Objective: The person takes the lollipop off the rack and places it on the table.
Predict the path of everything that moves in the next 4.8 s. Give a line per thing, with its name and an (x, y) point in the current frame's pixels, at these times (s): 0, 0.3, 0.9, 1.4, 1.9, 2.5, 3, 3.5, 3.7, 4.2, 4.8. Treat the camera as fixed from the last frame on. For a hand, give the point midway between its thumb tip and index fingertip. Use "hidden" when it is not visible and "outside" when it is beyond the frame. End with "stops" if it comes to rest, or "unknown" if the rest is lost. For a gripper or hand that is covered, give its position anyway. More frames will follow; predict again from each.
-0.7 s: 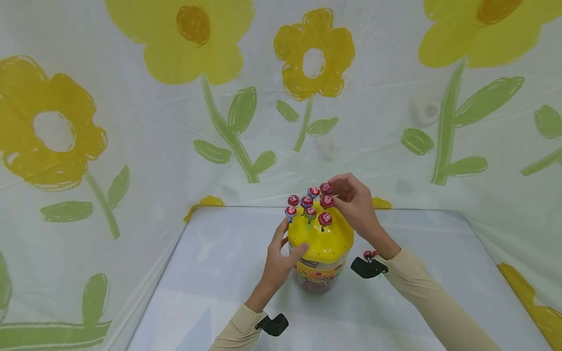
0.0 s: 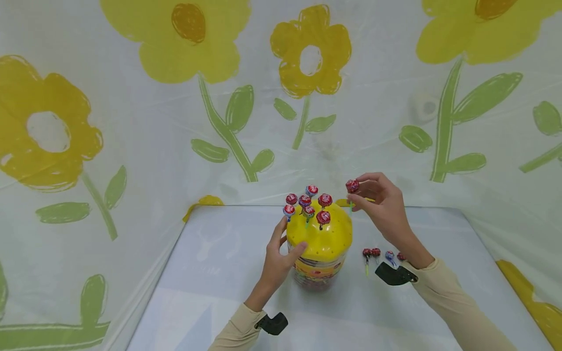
red lollipop with green stick: (352, 187) (364, 194) (385, 208) (403, 219) (413, 237) (419, 252) (416, 257) stops
right hand: (352, 189) (363, 197) (384, 211) (403, 222) (413, 239) (419, 253) (418, 261) (416, 263) (418, 260) (412, 238) (393, 221)

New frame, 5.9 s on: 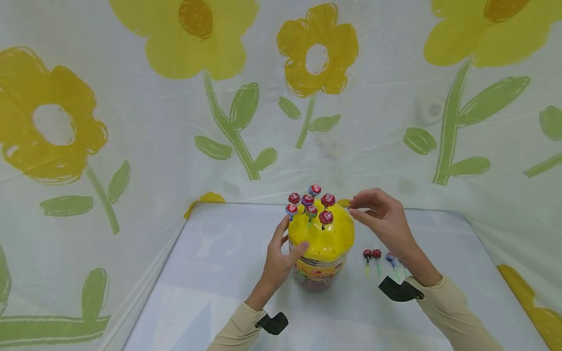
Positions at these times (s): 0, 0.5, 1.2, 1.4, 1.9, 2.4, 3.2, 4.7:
red lollipop with yellow stick: (328, 201) (328, 201) (327, 199) (332, 194) (351, 192) (377, 200) (402, 221) (431, 267)
right hand: (352, 205) (331, 204) (327, 200) (331, 196) (349, 196) (375, 206) (401, 226) (434, 271)

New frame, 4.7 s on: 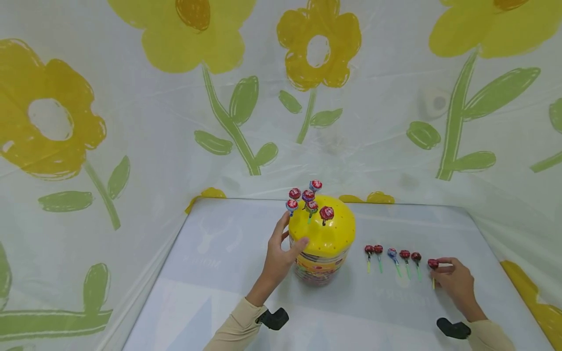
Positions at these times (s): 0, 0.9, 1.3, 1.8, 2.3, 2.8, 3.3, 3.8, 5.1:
red lollipop with yellow stick: (327, 214) (327, 214) (327, 214) (327, 214) (327, 214) (327, 214) (325, 213) (338, 206) (378, 242)
right hand: (437, 269) (421, 242) (407, 226) (386, 220) (355, 220) (327, 219) (323, 214) (336, 207) (375, 244)

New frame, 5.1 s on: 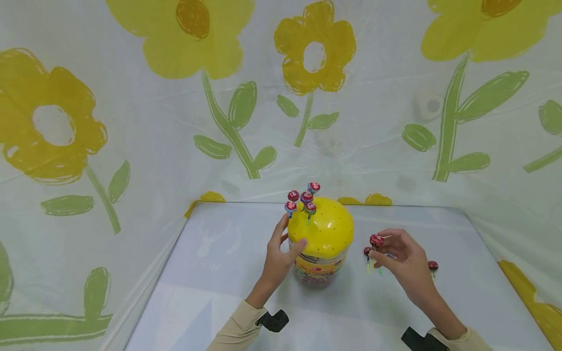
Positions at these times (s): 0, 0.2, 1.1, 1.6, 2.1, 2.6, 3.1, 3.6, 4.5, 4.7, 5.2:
red lollipop with yellow stick: (376, 242) (375, 251) (368, 278) (368, 284) stops
green lollipop: (310, 209) (310, 209) (310, 209) (310, 209) (310, 209) (310, 209) (310, 209) (310, 209) (310, 209) (309, 208) (324, 201)
right hand: (373, 244) (372, 253) (367, 281) (369, 289) (370, 287) (375, 259) (377, 233) (354, 223) (308, 211) (309, 210) (323, 204)

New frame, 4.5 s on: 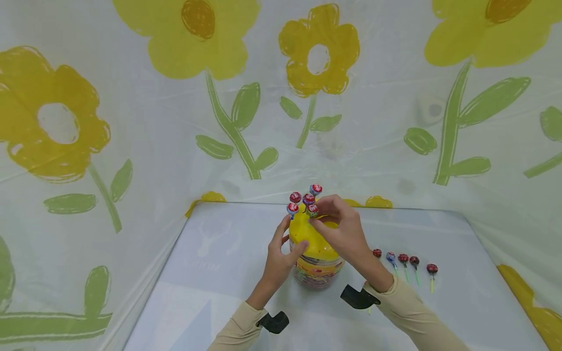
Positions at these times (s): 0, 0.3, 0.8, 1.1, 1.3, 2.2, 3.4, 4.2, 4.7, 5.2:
green lollipop: (313, 211) (312, 209) (327, 203) (344, 206) (351, 207) (380, 227) (384, 274) (383, 291) stops
right hand: (311, 213) (312, 211) (326, 206) (344, 209) (350, 210) (379, 229) (384, 276) (385, 295) (387, 284) (386, 249)

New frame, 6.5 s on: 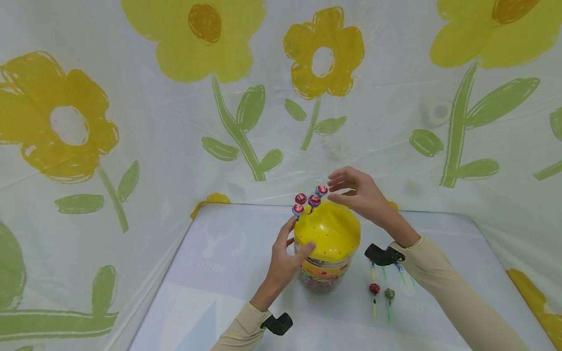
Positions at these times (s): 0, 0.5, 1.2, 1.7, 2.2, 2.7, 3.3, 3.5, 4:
blue and red lollipop: (321, 191) (320, 192) (332, 178) (350, 180) (362, 193) (381, 211) (397, 236) (401, 243) (404, 266)
right hand: (328, 188) (317, 194) (330, 180) (346, 183) (359, 196) (378, 215) (394, 240) (398, 247) (404, 269)

